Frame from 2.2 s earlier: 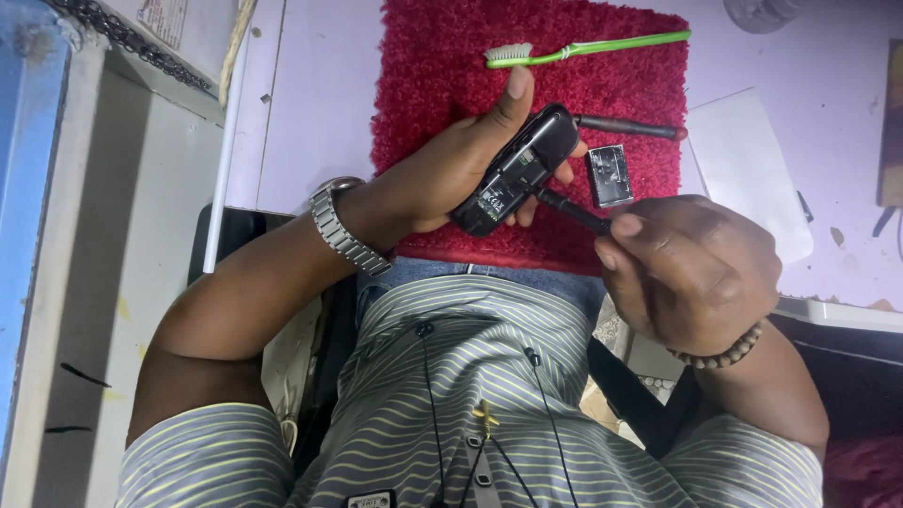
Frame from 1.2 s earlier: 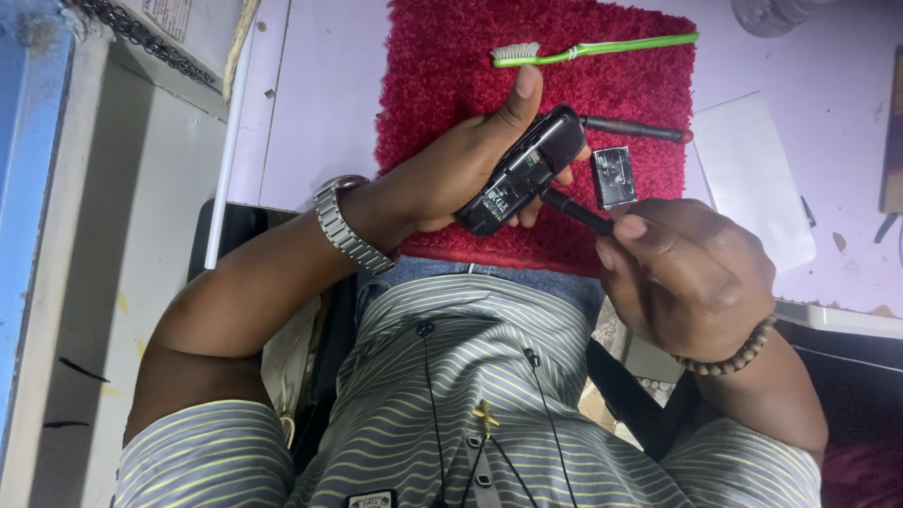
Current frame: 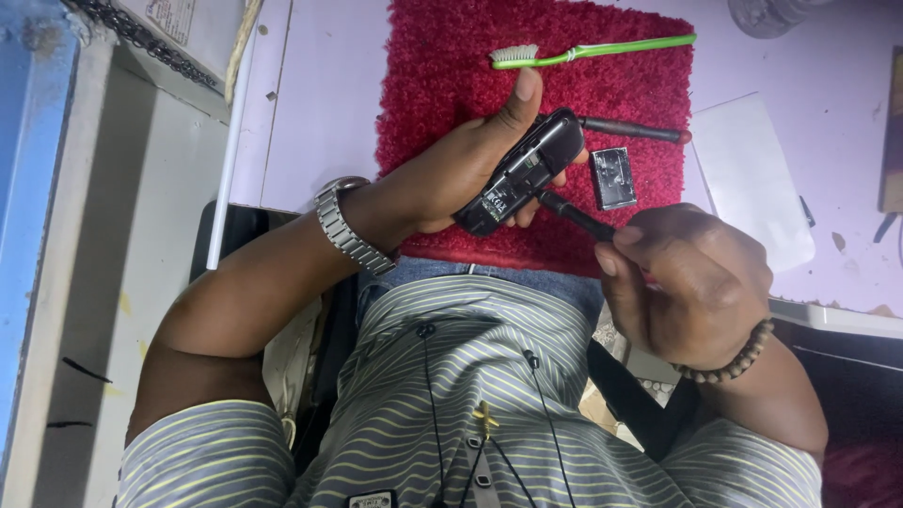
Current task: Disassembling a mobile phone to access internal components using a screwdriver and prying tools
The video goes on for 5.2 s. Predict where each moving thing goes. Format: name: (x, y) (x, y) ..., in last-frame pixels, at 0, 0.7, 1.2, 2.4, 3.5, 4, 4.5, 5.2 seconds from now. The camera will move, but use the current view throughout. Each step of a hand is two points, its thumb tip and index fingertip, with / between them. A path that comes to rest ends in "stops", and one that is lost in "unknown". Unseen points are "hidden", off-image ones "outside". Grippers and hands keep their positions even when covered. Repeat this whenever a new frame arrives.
mobile phone body: (519, 171) (520, 171) (523, 172) (490, 121) (483, 118) (484, 124) (515, 111) (509, 125)
black screwdriver with grey cap: (593, 227) (595, 226) (611, 229) (683, 148) (625, 230) (674, 108) (609, 87) (619, 97)
left hand: (526, 79)/(591, 165) (525, 80)/(587, 168) (527, 88)/(574, 191) (504, 62)/(548, 53) (448, 40)/(539, 50) (439, 42)/(549, 62) (506, 73)/(512, 65) (518, 95)/(512, 64)
right hand: (608, 250)/(628, 245) (605, 247)/(621, 225) (641, 250)/(642, 251) (763, 104)/(753, 118) (660, 236)/(650, 239) (687, 124)/(704, 63) (636, 110)/(633, 86) (532, 205)/(535, 178)

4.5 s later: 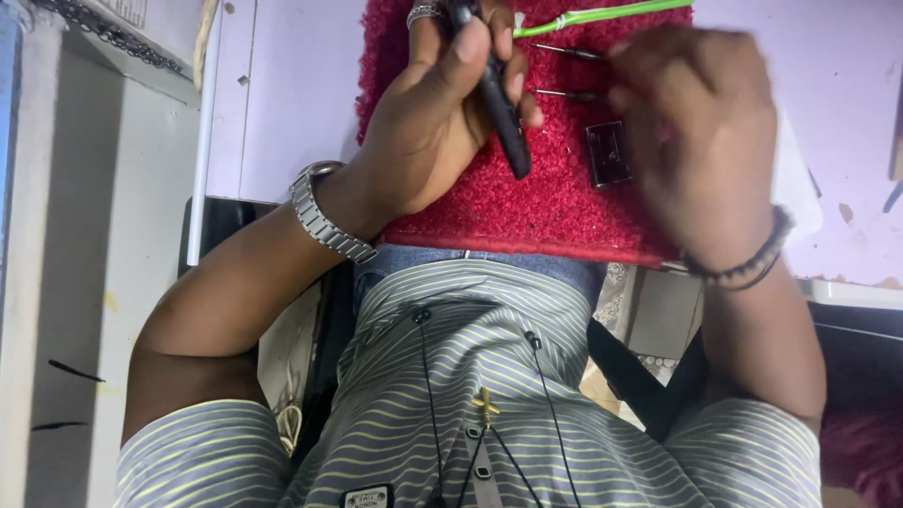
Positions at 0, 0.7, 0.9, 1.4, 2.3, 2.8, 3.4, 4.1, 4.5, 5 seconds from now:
mobile phone body: (491, 85) (487, 101) (493, 108) (495, 106) (499, 103) (517, 97) (567, 96) (572, 107) (573, 108) (559, 112)
black screwdriver with grey cap: (595, 55) (655, 68) stops
left hand: (478, 43)/(486, 34) (495, 67)/(487, 34) (502, 74)/(500, 29) (494, 76)/(498, 16) (501, 81)/(495, 30) (534, 119)/(517, 20) (531, 180)/(578, 28) (545, 174)/(590, 73) (517, 184)/(584, 67) (533, 199)/(586, 41)
right hand: (626, 79)/(621, 53) (516, 186)/(518, 157) (516, 192)/(521, 166) (517, 193)/(524, 165) (518, 180)/(523, 163) (537, 151)/(545, 163) (549, 157)/(602, 14) (544, 174)/(587, 28) (540, 157)/(587, 26) (567, 134)/(597, 26)

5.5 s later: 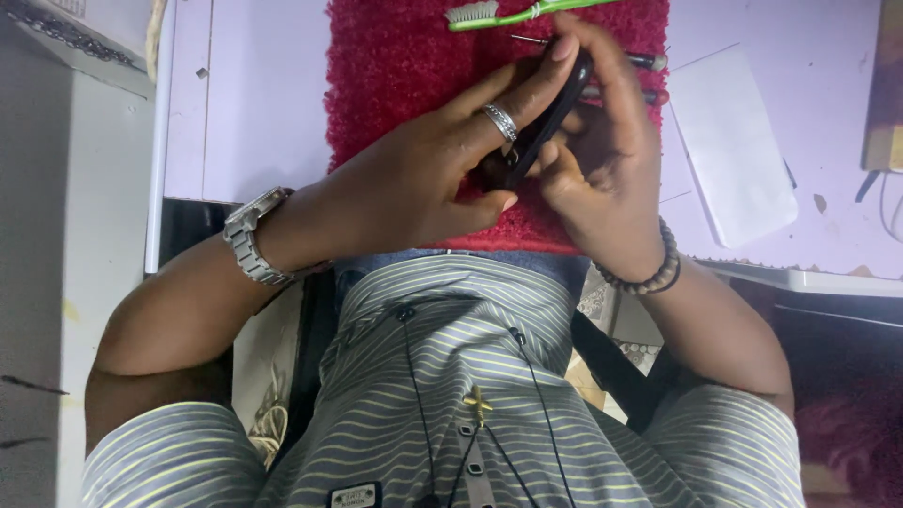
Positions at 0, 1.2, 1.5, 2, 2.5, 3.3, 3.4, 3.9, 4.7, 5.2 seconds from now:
mobile phone body: (547, 116) (545, 118) (548, 127) (553, 132) (551, 139) (535, 94) (517, 90) (489, 80) (481, 78) (480, 65)
left hand: (514, 206)/(560, 63) (505, 204)/(565, 59) (507, 209)/(566, 75) (503, 205)/(575, 76) (501, 200)/(581, 66) (508, 121)/(479, 8) (499, 103)/outside (506, 125)/outside (506, 128)/outside (506, 104)/outside
right hand: (544, 144)/(561, 29) (562, 129)/(566, 41) (581, 124)/(567, 53) (608, 116)/(582, 48) (605, 119)/(585, 43) (547, 156)/(624, 116) (532, 170)/(593, 109) (524, 182)/(538, 142) (511, 173)/(518, 124) (511, 152)/(516, 102)

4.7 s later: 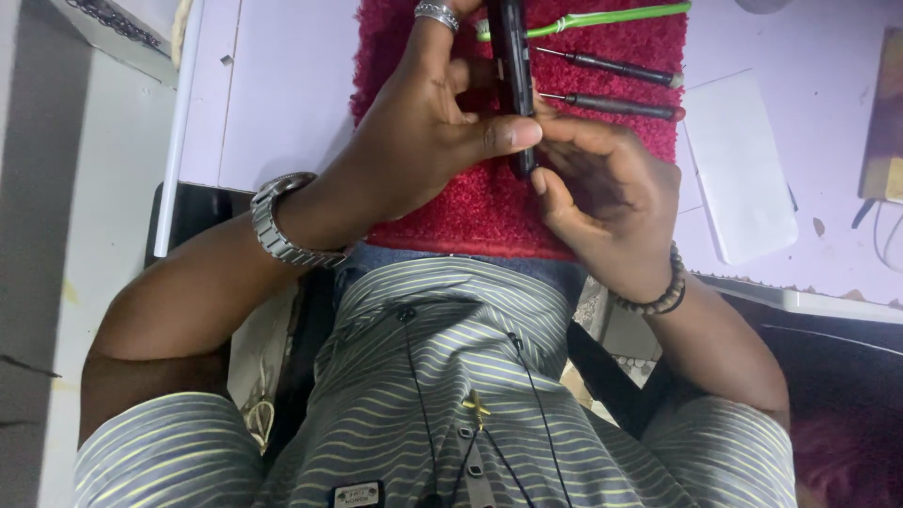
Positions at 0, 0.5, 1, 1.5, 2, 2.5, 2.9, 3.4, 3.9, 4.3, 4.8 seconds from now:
mobile phone body: (514, 82) (512, 69) (533, 78) (540, 123) (554, 153) (557, 159) (554, 160) (553, 155) (570, 147) stops
left hand: (536, 133)/outside (534, 109)/(490, 3) (553, 137)/outside (546, 174)/(580, 34) (562, 206)/(610, 87) (557, 210)/(614, 97) (551, 210)/(611, 95) (559, 182)/(593, 89) (501, 98)/(534, 29) (481, 93)/(523, 33) (479, 90)/(508, 26)
right hand: (535, 177)/(546, 130) (536, 156)/(546, 108) (545, 150)/(574, 47) (569, 143)/(589, 40) (596, 134)/(602, 69) (574, 151)/(601, 65) (568, 161)/(592, 64) (550, 168)/(584, 63) (595, 141)/(583, 50) (597, 132)/(583, 55) (690, 93)/(597, 47)

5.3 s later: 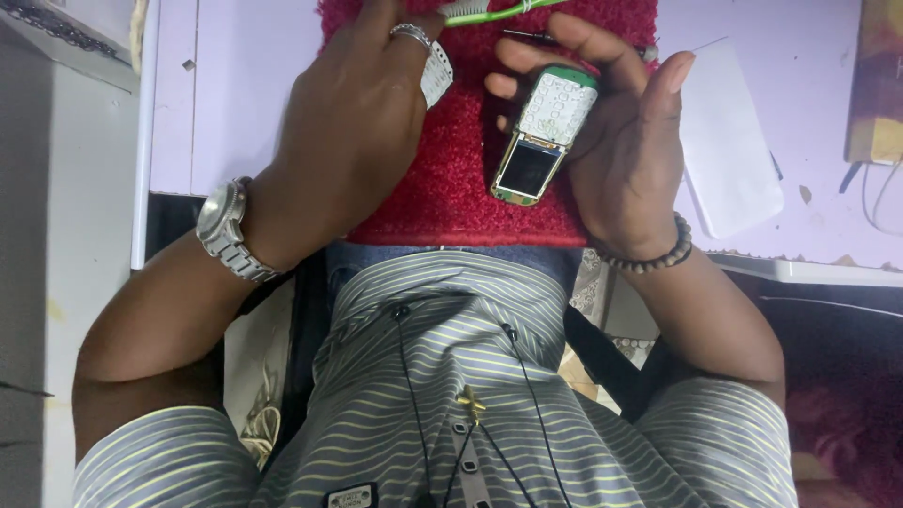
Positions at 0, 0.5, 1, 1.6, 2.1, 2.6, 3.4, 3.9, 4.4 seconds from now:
mobile phone body: (543, 135) (546, 136) (561, 104) (572, 91) (575, 96) (577, 100) (580, 101) (579, 109) (563, 136)
phone front cover with keypad: (430, 79) (441, 79) (382, 94) stops
left hand: (399, 68)/(435, 13) (414, 54)/(426, 21) (558, 229)/(528, 67) (484, 119)/(531, 68) (477, 136)/(533, 82) (492, 158)/(528, 79) (517, 178)/(534, 71) (516, 161)/(531, 96) (491, 205)/(536, 101)
right hand: (686, 68)/(554, 31) (617, 82)/(558, 29) (630, 69)/(595, 7) (675, 100)/(673, 4) (672, 116)/(682, 16) (683, 125)/(676, 19) (615, 150)/(646, 5) (612, 155)/(645, 17) (578, 201)/(637, 78)

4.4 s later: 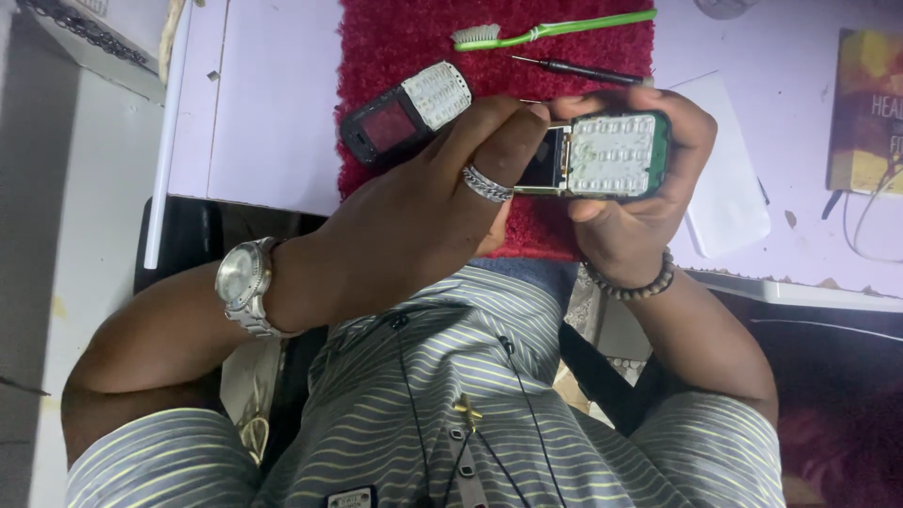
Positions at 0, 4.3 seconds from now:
mobile phone body: (567, 155) (483, 157)
left hand: (496, 218)/(544, 122) (471, 83)/(516, 127)

